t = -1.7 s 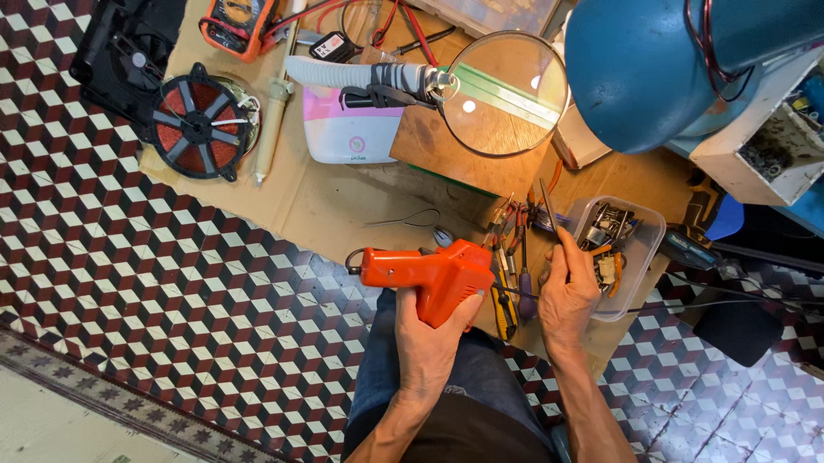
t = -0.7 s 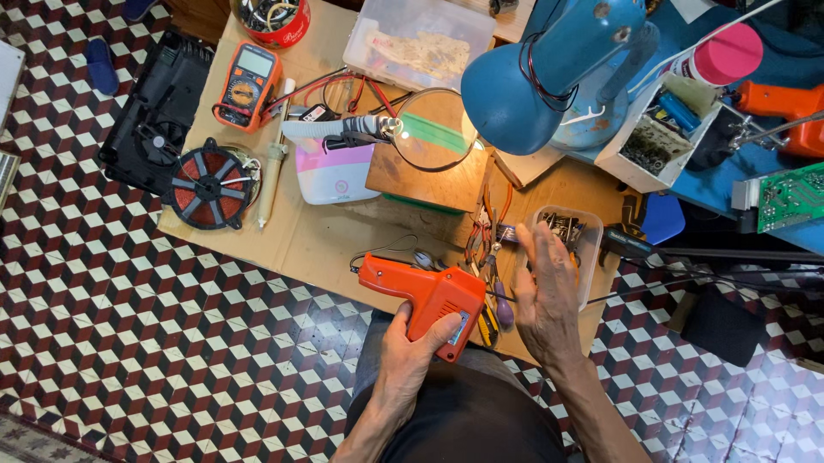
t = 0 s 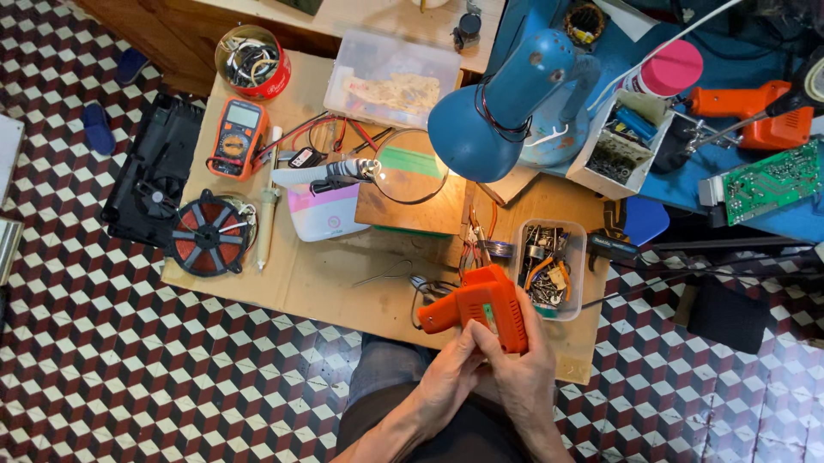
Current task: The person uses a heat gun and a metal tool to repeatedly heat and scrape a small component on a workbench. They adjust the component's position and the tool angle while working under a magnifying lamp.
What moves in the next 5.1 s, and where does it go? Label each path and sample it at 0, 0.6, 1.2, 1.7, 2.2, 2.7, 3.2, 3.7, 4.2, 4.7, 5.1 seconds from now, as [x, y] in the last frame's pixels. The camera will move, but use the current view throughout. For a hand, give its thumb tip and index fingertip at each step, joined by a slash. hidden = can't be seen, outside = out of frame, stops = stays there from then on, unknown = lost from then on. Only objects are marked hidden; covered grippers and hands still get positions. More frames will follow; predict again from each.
orange soldering gun: [482, 309] [452, 333] [448, 332] [474, 305] [515, 330] [505, 325] [496, 323] [470, 312] [461, 303] [458, 304] [466, 306]
left hand: [466, 329]/[499, 327] [417, 244]/[429, 251] [393, 242]/[412, 246] [419, 308]/[444, 295] [462, 312]/[473, 311] [457, 305]/[463, 304] [449, 306]/[460, 313] [421, 252]/[437, 248] [419, 247]/[429, 233] [410, 245]/[430, 229] [407, 249]/[421, 240]
right hand: [477, 327]/[514, 289] [434, 355]/[476, 312] [430, 355]/[474, 314] [464, 323]/[517, 295] [534, 355]/[578, 318] [523, 344]/[566, 313] [504, 336]/[559, 315] [454, 330]/[507, 305] [441, 327]/[485, 292] [438, 327]/[480, 292] [450, 321]/[500, 295]

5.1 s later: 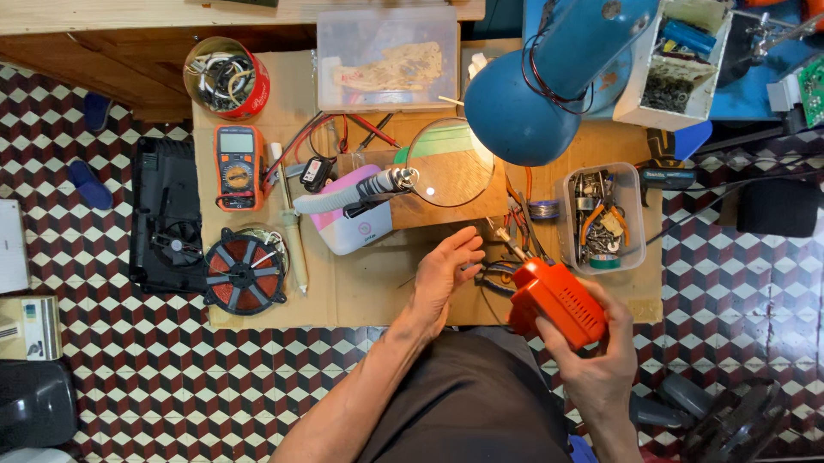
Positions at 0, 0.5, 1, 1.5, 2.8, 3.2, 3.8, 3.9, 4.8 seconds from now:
orange soldering gun: [556, 302] [580, 286] [580, 275] [575, 277] [588, 274] [575, 277] [577, 277] [577, 276] [565, 282]
left hand: [467, 251]/[474, 233] [530, 288]/[538, 285] [525, 265]/[536, 267] [524, 264]/[531, 269] [534, 269]/[537, 269] [523, 270]/[527, 274] [517, 264]/[523, 266] [519, 267]/[523, 269] [519, 278]/[524, 282]
right hand: [544, 323]/[592, 283] [620, 295]/[648, 262] [621, 287]/[645, 258] [625, 287]/[633, 265] [628, 283]/[642, 260] [619, 286]/[627, 264] [625, 289]/[629, 264] [623, 289]/[631, 266] [610, 288]/[612, 264]

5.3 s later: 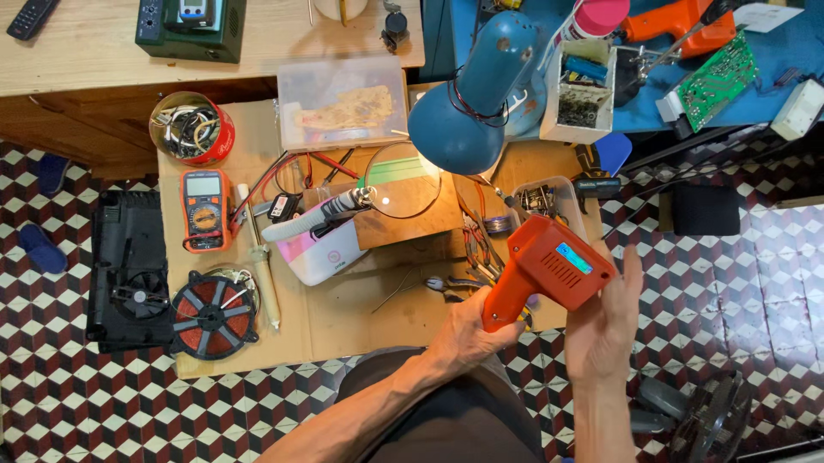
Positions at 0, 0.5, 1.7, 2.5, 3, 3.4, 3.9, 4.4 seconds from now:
orange soldering gun: [550, 266] [573, 271] [529, 266] [523, 289] [521, 291] [514, 292] stops
left hand: [521, 327]/[517, 305] [527, 354]/[515, 327] [479, 299]/[486, 295] [428, 265]/[429, 236] [416, 248]/[428, 242] [419, 243]/[429, 244] [401, 257]/[407, 257] [418, 242]/[432, 243]
right hand: [610, 288]/[622, 257] [545, 272]/[517, 257] [490, 293]/[484, 280] [511, 272]/[498, 262] [502, 281]/[493, 263] [489, 296]/[484, 266] stops

